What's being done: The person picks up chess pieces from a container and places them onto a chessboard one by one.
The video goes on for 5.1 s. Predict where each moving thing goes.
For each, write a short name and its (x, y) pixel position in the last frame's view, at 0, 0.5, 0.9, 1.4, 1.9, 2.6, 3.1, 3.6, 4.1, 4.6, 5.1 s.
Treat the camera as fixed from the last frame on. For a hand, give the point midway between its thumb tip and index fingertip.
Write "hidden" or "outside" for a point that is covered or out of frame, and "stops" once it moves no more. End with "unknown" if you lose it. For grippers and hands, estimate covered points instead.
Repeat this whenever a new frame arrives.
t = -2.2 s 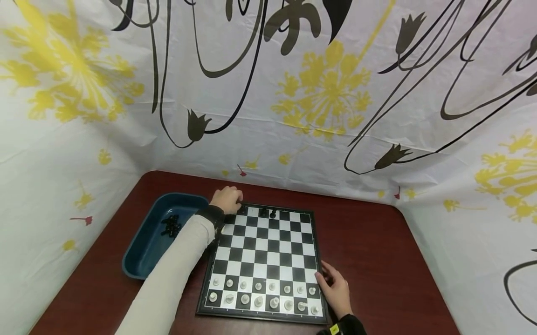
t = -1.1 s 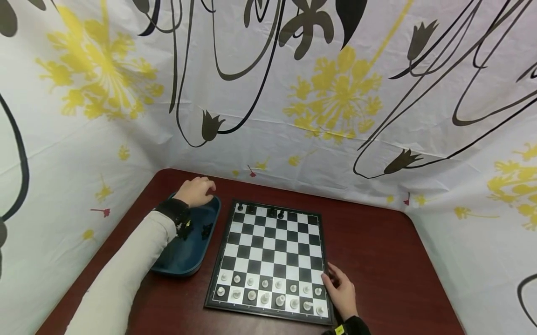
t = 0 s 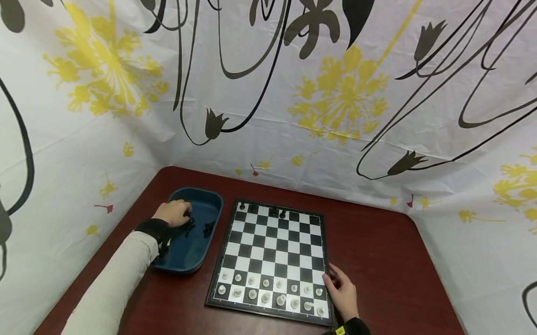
black chess pawn: hidden hidden (193, 217) (194, 206) (199, 198) (236, 203) (244, 212) (243, 214) stops
left hand: (193, 215) (194, 216) (195, 217) (194, 207) (202, 200) (240, 204) (247, 213) (247, 215) (238, 201) (205, 196) (195, 211)

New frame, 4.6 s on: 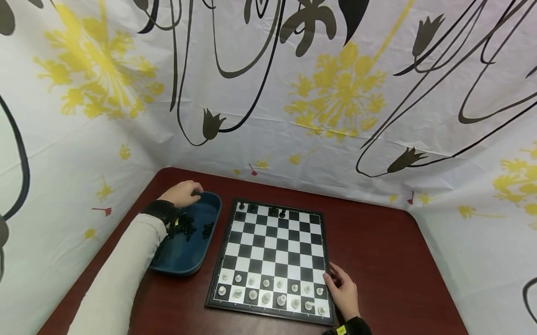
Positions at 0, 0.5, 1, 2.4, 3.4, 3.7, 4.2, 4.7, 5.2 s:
black chess knight: hidden hidden hidden (192, 226) (219, 196) (241, 192) (286, 197) (304, 209) (307, 214)
left hand: (203, 197) (194, 212) (195, 221) (194, 228) (222, 199) (245, 195) (289, 199) (308, 210) (311, 212)

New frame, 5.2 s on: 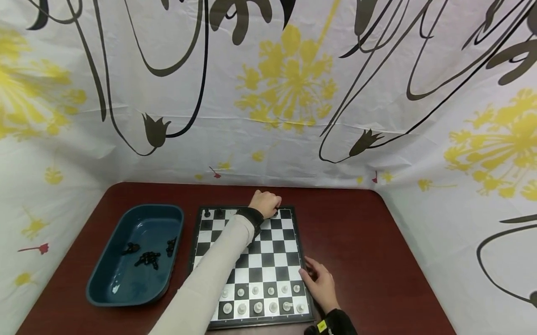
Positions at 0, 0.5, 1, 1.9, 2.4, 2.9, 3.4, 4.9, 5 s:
left hand: (278, 209) (279, 211) (272, 195) (195, 188) (153, 208) (138, 232) (139, 247) (148, 227) (150, 224)

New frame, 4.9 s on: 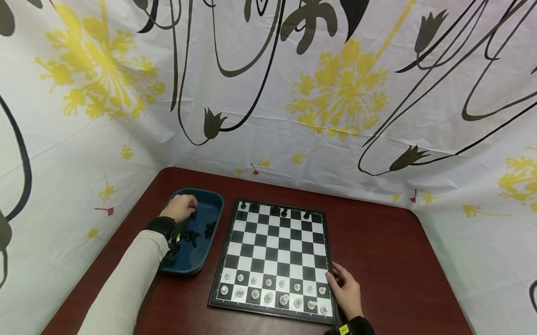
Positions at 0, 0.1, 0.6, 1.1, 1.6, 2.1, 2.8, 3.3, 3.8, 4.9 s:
black chess bishop: (193, 213) (194, 212) (212, 195) (241, 195) (269, 201) (268, 207) stops
left hand: (197, 209) (198, 206) (216, 193) (246, 191) (273, 201) (272, 206) (269, 204) (252, 196) (222, 191) (195, 221)

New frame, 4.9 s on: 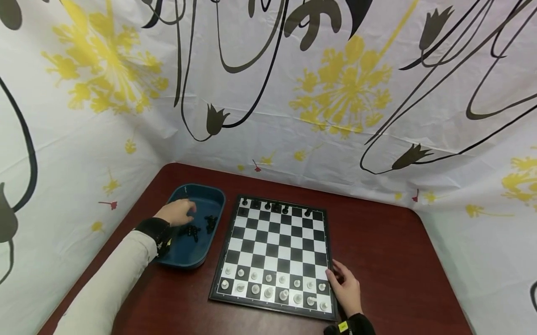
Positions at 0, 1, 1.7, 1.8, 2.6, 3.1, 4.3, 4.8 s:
black chess rook: hidden (193, 225) (193, 209) (195, 204) (216, 187) (266, 188) (324, 211) (324, 213)
left hand: (196, 217) (194, 227) (196, 211) (197, 208) (220, 190) (271, 192) (326, 213) (326, 212)

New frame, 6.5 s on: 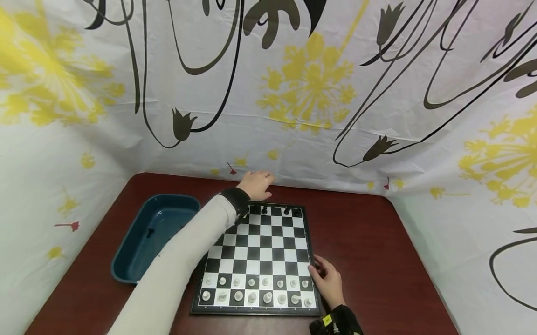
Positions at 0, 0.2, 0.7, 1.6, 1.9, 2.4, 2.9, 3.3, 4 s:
black chess pawn: hidden hidden hidden hidden hidden (183, 227) (184, 226) (185, 204) (228, 208)
left hand: (277, 186) (264, 180) (214, 176) (179, 202) (180, 215) (186, 228) (186, 227) (189, 205) (231, 209)

